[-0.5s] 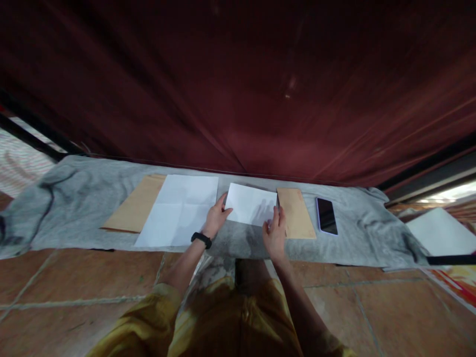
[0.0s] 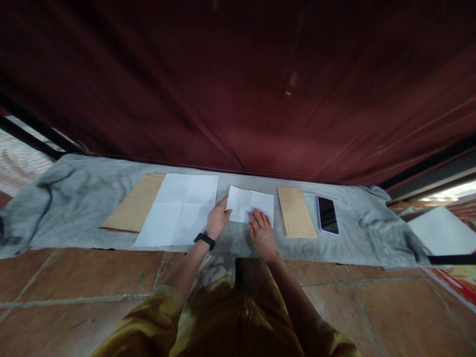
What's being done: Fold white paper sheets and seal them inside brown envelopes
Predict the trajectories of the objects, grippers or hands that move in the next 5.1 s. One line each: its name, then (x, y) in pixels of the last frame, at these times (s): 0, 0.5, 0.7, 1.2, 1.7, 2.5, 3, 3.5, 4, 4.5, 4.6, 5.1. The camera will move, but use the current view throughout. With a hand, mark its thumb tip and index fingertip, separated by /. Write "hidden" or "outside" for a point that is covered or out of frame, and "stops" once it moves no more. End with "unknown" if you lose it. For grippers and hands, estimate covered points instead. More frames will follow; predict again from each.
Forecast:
left hand: (229, 210)/(228, 196) (247, 226)/(252, 216) (249, 231)/(252, 218) (251, 232)/(252, 219) (251, 236)/(252, 222) (244, 220)/(250, 211) (248, 211)/(253, 202) (242, 209)/(241, 197) (239, 208)/(239, 197) (249, 218)/(253, 207) (247, 217)/(252, 206) (239, 214)/(238, 201)
right hand: (250, 226)/(248, 214) (253, 223)/(248, 215) (253, 219)/(248, 212) (249, 211)/(247, 203) (250, 207)/(249, 197) (251, 219)/(247, 208) (251, 218)/(249, 208) (257, 217)/(258, 207) (260, 216)/(261, 206) (248, 208)/(245, 201) (247, 208)/(246, 200) (252, 209)/(255, 199)

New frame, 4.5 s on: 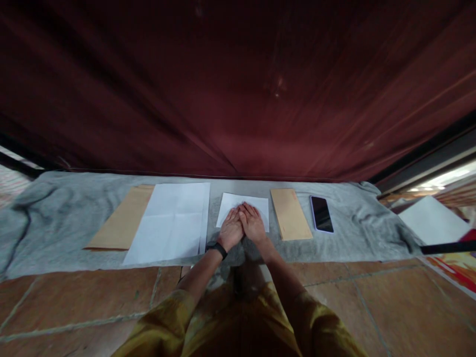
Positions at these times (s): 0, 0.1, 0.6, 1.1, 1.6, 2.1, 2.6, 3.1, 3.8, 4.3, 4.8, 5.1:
left hand: (243, 224)/(247, 213) (242, 224)/(246, 212) (234, 221)/(232, 207) (219, 232)/(217, 218) (212, 235)/(211, 222) (225, 231)/(225, 218) (237, 231)/(235, 218) (235, 232)/(229, 218) (252, 223)/(249, 210) (252, 211)/(247, 198) (245, 228)/(247, 215) (241, 222)/(246, 216)
right hand: (241, 214)/(239, 207) (241, 214)/(239, 206) (247, 215)/(248, 204) (247, 216)/(250, 204) (249, 216)/(251, 205) (244, 221)/(244, 210) (249, 228)/(249, 216) (256, 232)/(258, 219) stops

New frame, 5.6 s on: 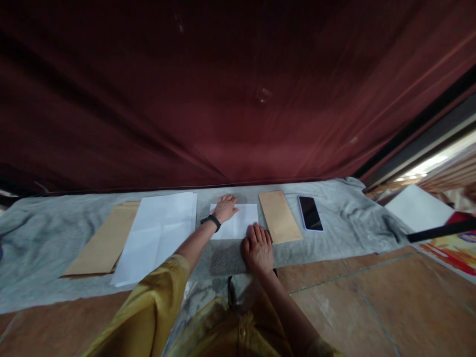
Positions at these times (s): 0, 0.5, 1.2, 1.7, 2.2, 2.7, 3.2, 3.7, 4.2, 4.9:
white paper sheet: (234, 220) (232, 226) (235, 201) (241, 229) (235, 238) (236, 240) (236, 240) (234, 228) stops
left hand: (237, 210)/(238, 204) (235, 210)/(233, 209) (213, 212)/(206, 215) (213, 229)/(215, 231) (214, 246)/(222, 242) (215, 257)/(228, 245) (211, 258)/(226, 244) (219, 242)/(221, 242) (219, 237)/(218, 244) (219, 236)/(217, 241)
right hand: (248, 240)/(250, 227) (249, 241)/(251, 226) (250, 228)/(254, 212) (251, 227)/(247, 222) (247, 252)/(242, 238) (255, 258)/(245, 242) (255, 254)/(247, 240) (251, 238)/(251, 232) (250, 235)/(252, 231) (250, 236)/(250, 225)

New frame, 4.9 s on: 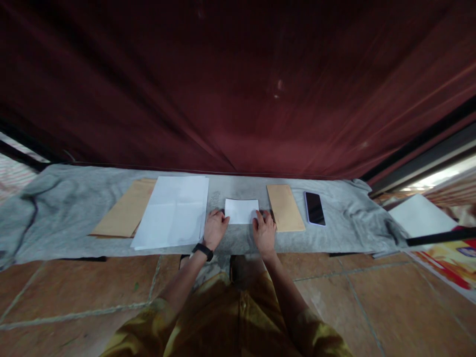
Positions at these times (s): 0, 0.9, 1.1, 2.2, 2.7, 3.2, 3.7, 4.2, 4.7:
left hand: (227, 218)/(225, 222) (250, 234)/(250, 219) (247, 236)/(245, 219) (234, 236)/(235, 221) (235, 235)/(234, 220) (246, 221)/(248, 210) (239, 215)/(238, 203) (230, 216)/(227, 204) (246, 231)/(247, 218)
right hand: (256, 221)/(256, 212) (256, 221)/(256, 213) (257, 221)/(257, 213) (238, 218)/(239, 207) (248, 214)/(252, 203) stops

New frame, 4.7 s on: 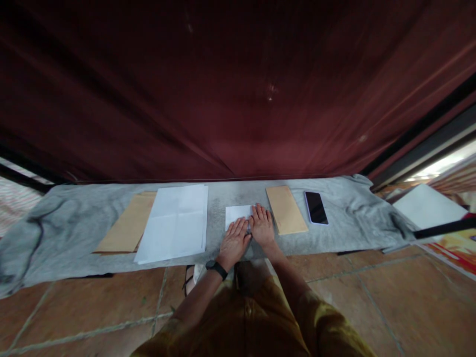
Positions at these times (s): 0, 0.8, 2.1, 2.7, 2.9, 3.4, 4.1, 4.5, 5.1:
left hand: (249, 236)/(249, 223) (237, 242)/(235, 226) (227, 225)/(228, 219) (236, 225)/(235, 222) (239, 230)/(238, 220) (231, 227)/(234, 216) (248, 244)/(242, 227) (244, 246)/(235, 228) (241, 247)/(233, 230)
right hand: (251, 218)/(253, 207) (250, 233)/(251, 221) (247, 231)/(243, 221) (252, 224)/(253, 223) (251, 230)/(250, 231) (247, 237)/(244, 227) (249, 240)/(245, 227) (252, 239)/(252, 225) (255, 236)/(256, 223)

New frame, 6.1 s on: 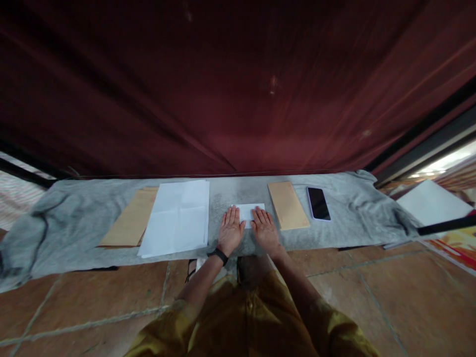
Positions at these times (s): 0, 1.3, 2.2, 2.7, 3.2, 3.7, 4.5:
left hand: (243, 223)/(239, 210) (238, 228)/(239, 219) (246, 235)/(244, 222) (250, 222)/(244, 209) (247, 224)/(237, 210) (242, 225)/(238, 210) (232, 231)/(233, 219)
right hand: (253, 223)/(252, 212) (257, 225)/(255, 213) (258, 227)/(255, 215) (257, 227)/(255, 216) (263, 228)/(260, 215) (248, 228)/(246, 217) (252, 228)/(250, 216)

